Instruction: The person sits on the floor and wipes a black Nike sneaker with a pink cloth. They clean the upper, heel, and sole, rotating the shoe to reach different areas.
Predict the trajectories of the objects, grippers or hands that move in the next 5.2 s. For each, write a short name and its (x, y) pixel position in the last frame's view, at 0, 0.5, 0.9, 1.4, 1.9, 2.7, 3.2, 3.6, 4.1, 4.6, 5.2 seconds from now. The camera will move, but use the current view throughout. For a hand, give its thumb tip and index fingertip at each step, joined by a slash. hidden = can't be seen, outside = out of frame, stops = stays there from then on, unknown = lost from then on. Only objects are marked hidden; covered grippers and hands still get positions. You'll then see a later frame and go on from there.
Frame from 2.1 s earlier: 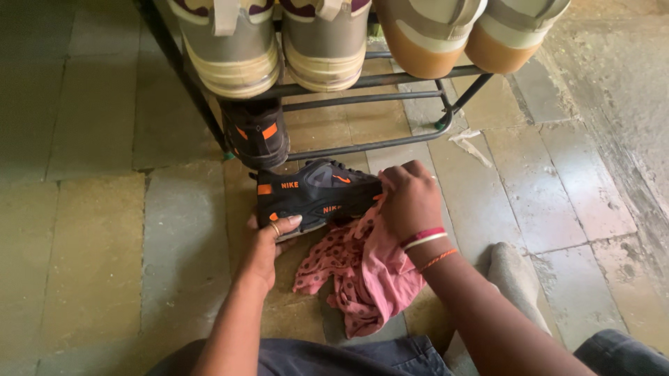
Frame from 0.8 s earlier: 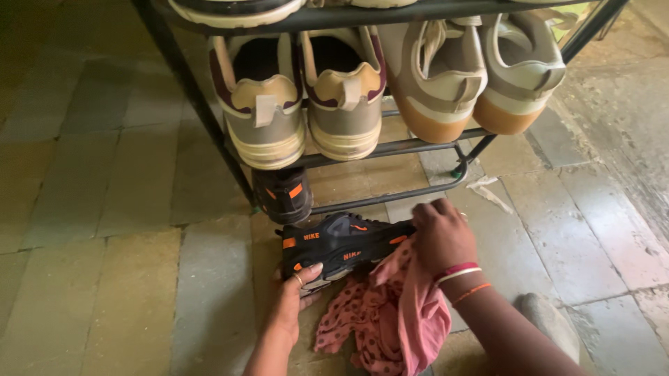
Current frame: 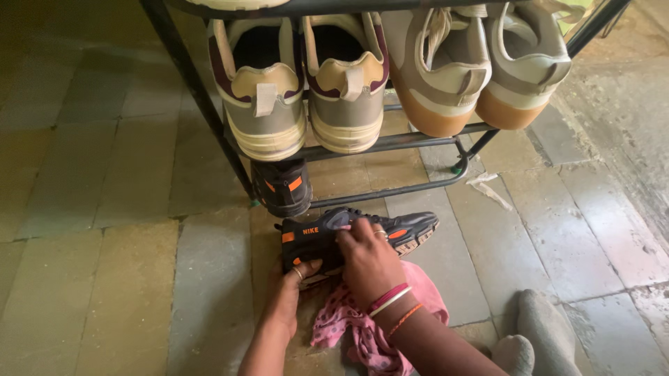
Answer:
black Nike sneaker: (345, 234) (356, 238) (352, 239) (354, 236) (356, 242) (379, 234) (390, 239) (363, 243) (373, 248) (369, 246) (367, 237)
pink dotted cloth: (366, 326) (383, 309) (364, 320) (372, 314) (363, 321) (386, 299) (358, 334) (369, 332) (383, 320) (367, 336) (392, 308)
left hand: (315, 263)/(314, 251) (317, 263)/(310, 250) (316, 263)/(313, 249) (317, 261)/(311, 246) (324, 269)/(315, 246) (330, 275)/(326, 246) (338, 282)/(328, 250) (338, 277)/(325, 251) (336, 282)/(327, 253) (336, 282)/(326, 253) (310, 262)/(309, 246)
right hand: (351, 254)/(341, 234) (424, 214)/(422, 209) (361, 263)/(366, 234) (397, 230)/(384, 220) (384, 244)/(375, 228) (318, 257)/(305, 242) (335, 261)/(325, 248) (385, 262)/(372, 243) (431, 229)/(431, 226) (395, 249)/(387, 233) (317, 289)/(311, 230)

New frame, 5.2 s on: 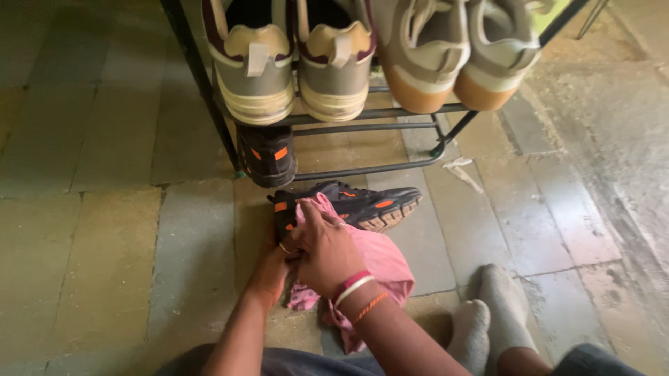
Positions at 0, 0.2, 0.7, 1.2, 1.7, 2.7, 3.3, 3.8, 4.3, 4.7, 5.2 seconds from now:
black Nike sneaker: (350, 210) (335, 208) (303, 182) (377, 176) (371, 179) (356, 198) (385, 201) (448, 246) (408, 231) (406, 220) (404, 208)
pink dotted cloth: (371, 266) (332, 297) (357, 301) (357, 301) (354, 269) (335, 217) (311, 250) (388, 271) (398, 291) (386, 291) (370, 290)
left hand: (295, 231)/(294, 217) (290, 223)/(300, 224) (336, 209)/(259, 176) (397, 251)/(337, 225) (376, 272)/(370, 266) (375, 161)/(347, 155) (365, 197)/(358, 176) (435, 223)/(420, 197) (339, 243)/(294, 243) (274, 282)/(254, 264) (381, 256)/(359, 236)
right hand: (301, 252)/(298, 197) (303, 246)/(307, 193) (334, 183)/(347, 141) (399, 152)/(410, 146) (389, 161)/(410, 151) (365, 157)/(379, 155) (386, 212)/(383, 193) (446, 182)/(434, 203) (379, 243)/(367, 227) (314, 235)/(310, 217) (319, 238)/(313, 221)

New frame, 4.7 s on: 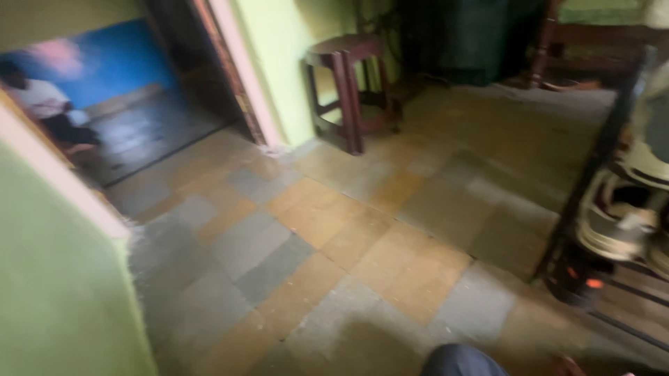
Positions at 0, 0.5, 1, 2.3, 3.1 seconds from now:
left hand: (546, 324)/(521, 315) (651, 371)/(625, 357) (608, 361)/(609, 368) (607, 363)/outside outside
right hand: (572, 334)/(569, 323) (572, 342)/(567, 330) outside outside outside

